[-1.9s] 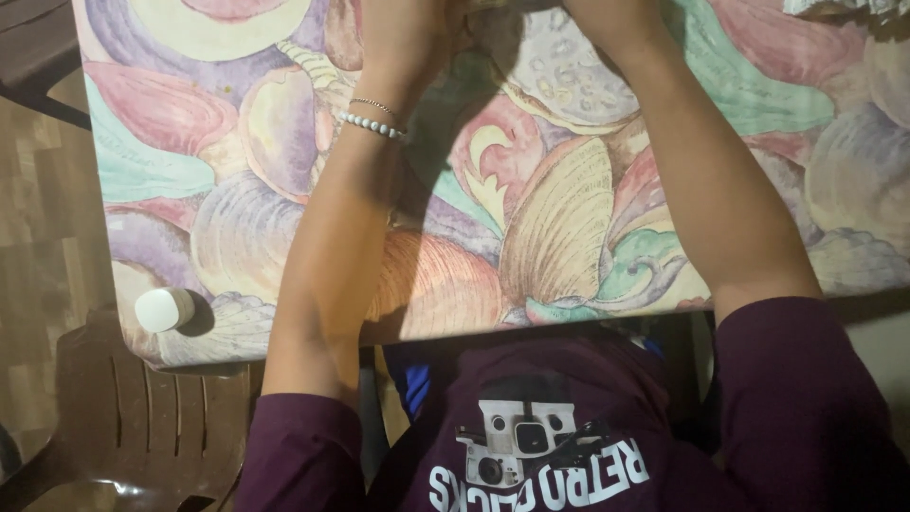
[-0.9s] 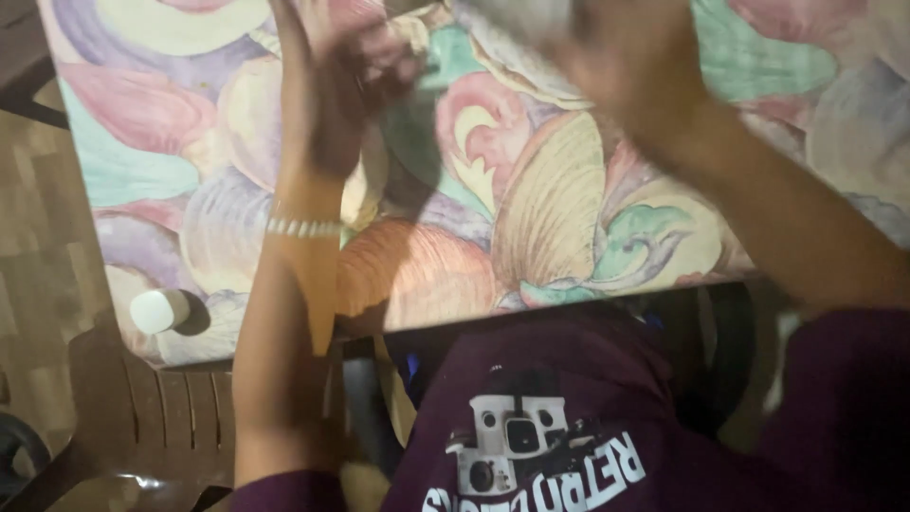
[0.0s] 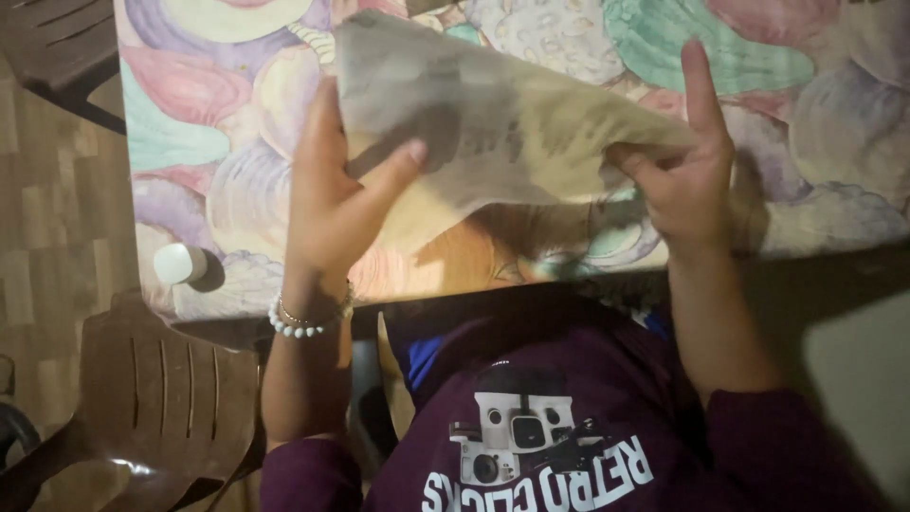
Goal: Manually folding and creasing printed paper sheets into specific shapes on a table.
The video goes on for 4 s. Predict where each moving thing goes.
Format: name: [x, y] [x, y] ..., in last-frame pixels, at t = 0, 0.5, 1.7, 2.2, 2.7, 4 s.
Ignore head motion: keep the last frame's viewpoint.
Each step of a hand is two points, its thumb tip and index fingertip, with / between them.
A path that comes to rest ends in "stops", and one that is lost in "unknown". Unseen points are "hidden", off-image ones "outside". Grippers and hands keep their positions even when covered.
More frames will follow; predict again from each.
white printed paper sheet: [491, 128] [524, 166] [525, 155] [529, 137] [528, 130] [525, 136]
left hand: [416, 146]/[387, 83] [384, 171]/[374, 187] [403, 178]/[406, 167] [410, 155]/[395, 121] [409, 156]/[413, 170] [374, 152]/[389, 154]
right hand: [608, 143]/[698, 46] [621, 160]/[731, 77] [617, 162]/[685, 104] [621, 156]/[665, 120] [623, 152]/[666, 126] [661, 139]/[683, 140]

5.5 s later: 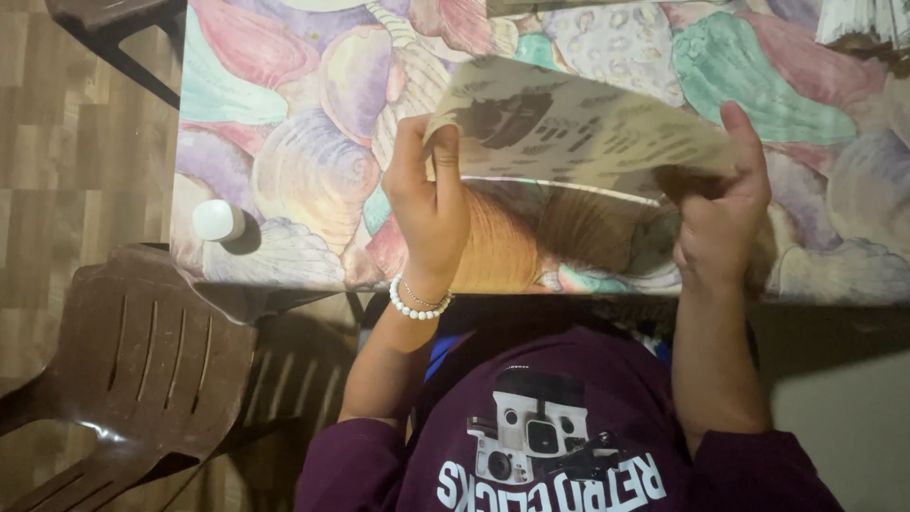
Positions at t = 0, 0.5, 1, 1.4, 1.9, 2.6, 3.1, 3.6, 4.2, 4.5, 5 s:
white printed paper sheet: [576, 131] [575, 132] [570, 130] [565, 130] [558, 124] [551, 173] [556, 174] [555, 177] [555, 173] [554, 168] [562, 173]
left hand: [444, 130]/[455, 140] [451, 132]/[461, 129] [454, 134]/[464, 133] [455, 136]/[464, 126] [452, 139]/[461, 134] [486, 83]/[490, 63] [486, 86]/[482, 101] [465, 101]/[465, 110] [476, 107]/[467, 116] [451, 116]/[458, 106] [502, 144]/[515, 90]
right hand: [656, 168]/[731, 108] [651, 164]/[704, 119] [615, 112]/[655, 72] [604, 89]/[618, 82] [599, 78]/[612, 87] [539, 89]/[537, 90] [541, 92]/[540, 94] [558, 104]/[553, 105] [558, 107]/[522, 100] [559, 105]/[510, 99] [540, 99]/[565, 112]

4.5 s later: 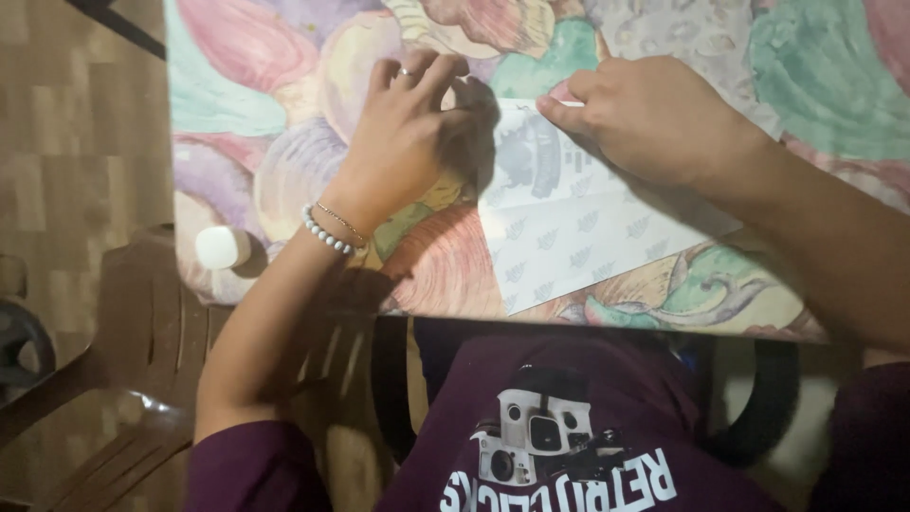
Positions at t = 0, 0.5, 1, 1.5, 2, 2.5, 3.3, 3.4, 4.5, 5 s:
white printed paper sheet: [590, 193] [599, 203] [608, 199] [600, 199] [605, 198] [600, 201] [609, 201] stops
left hand: [471, 132]/[479, 119] [529, 162]/[548, 101] [524, 160]/[548, 107] [527, 155]/[559, 105] [517, 168]/[551, 123] [555, 160]/[581, 106] [593, 158]/[629, 103] [594, 156]/[634, 105] [605, 163]/[664, 109] [602, 158]/[661, 110]
right hand: [601, 116]/[542, 105] [579, 121]/[608, 134] [714, 123]/[688, 106] [717, 136]/[655, 110] [745, 146]/[626, 102] [727, 154]/[617, 112] [751, 144]/[683, 110] [748, 146]/[675, 114] [754, 138]/[724, 126] [790, 136]/[761, 105]

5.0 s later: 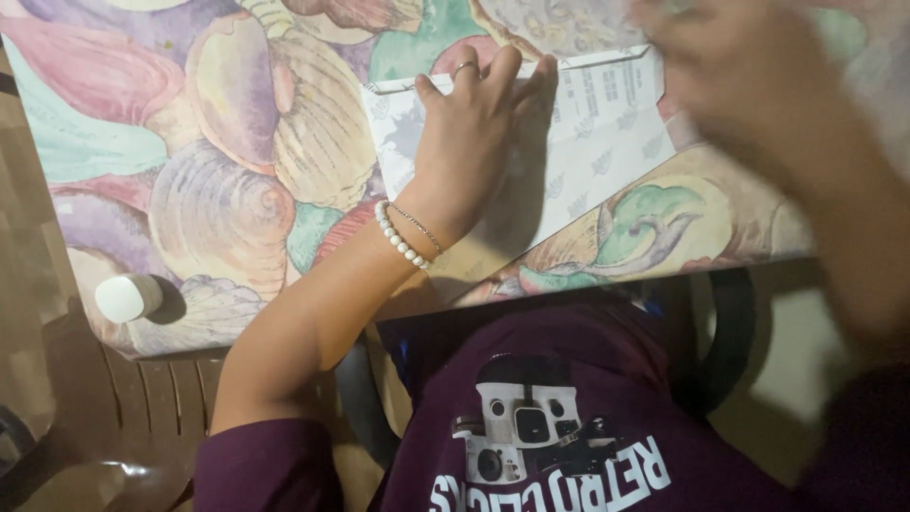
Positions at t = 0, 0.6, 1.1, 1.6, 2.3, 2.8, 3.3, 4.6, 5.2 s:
white printed paper sheet: [515, 159] [511, 160] [508, 161] [505, 164] [515, 166] [504, 160] [500, 161] [549, 113] [574, 184]
left hand: [504, 122]/[545, 60] [447, 131]/[444, 71] [446, 133]/[441, 71] [464, 136]/[454, 68] [499, 97]/[517, 70] [499, 111]/[499, 96] [502, 65]/[496, 53] [412, 180]/[434, 170] [415, 183]/[410, 151]
right hand: [673, 61]/[639, 35] [570, 114]/[557, 53] [622, 94]/[630, 31] [547, 120]/[550, 51] [613, 95]/[631, 43] [625, 87]/[633, 68] [621, 100]/[629, 65] [660, 118]/[653, 122] [573, 130]/[569, 147]

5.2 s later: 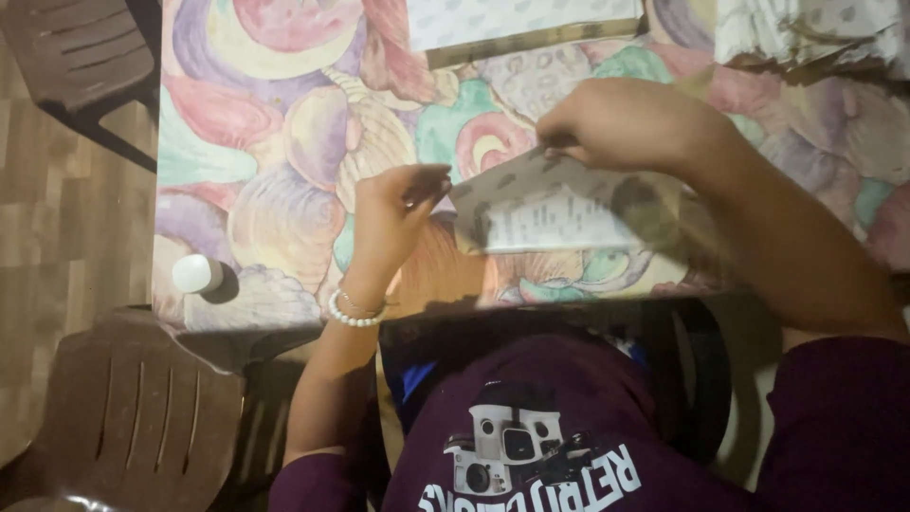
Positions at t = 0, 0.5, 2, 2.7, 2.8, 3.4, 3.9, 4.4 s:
white printed paper sheet: [562, 192] [550, 192] [572, 209] [574, 193] [573, 191] [565, 204] [571, 208] [585, 227]
left hand: [449, 185]/[448, 164] [438, 208]/[455, 196] [437, 217]/[445, 210] [439, 214]/[444, 199] [441, 213]/[444, 199] [442, 217]/[451, 207] [454, 237]/[466, 236] [467, 268]/[470, 265]
right hand: [560, 155]/[558, 169] [530, 194]/[528, 181] [647, 167]/[673, 115] [642, 177]/[674, 121] [641, 177]/[672, 121] [631, 187]/[659, 148] [514, 309]/[517, 273] [521, 307]/[519, 277]

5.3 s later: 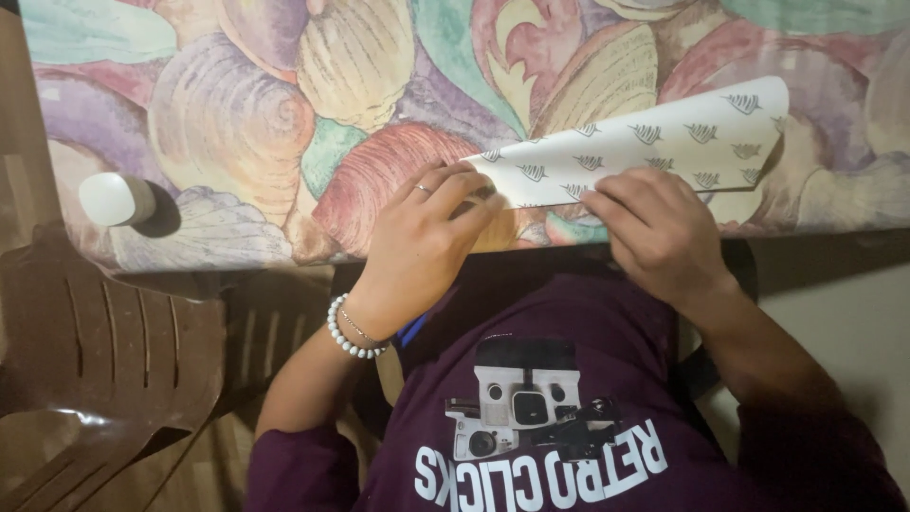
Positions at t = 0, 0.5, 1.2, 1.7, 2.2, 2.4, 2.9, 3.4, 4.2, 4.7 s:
left hand: [490, 209]/[490, 203] [524, 231]/[512, 217] [510, 198]/[520, 211] [504, 210]/[514, 220] [510, 215]/[522, 211] [501, 213]/[518, 214] [513, 214]/[519, 214] [525, 218]/[547, 213] [533, 212]/[559, 209] [540, 226]/[568, 199]
right hand: [599, 205]/[589, 197] [631, 197]/[617, 190] [694, 187]/[677, 184] [677, 192]/[681, 189] [555, 188]/[552, 126] [614, 143]/[608, 119] [694, 162]/[717, 143] [683, 193]/[655, 185] [708, 187]/[675, 188] [706, 195]/[672, 190]

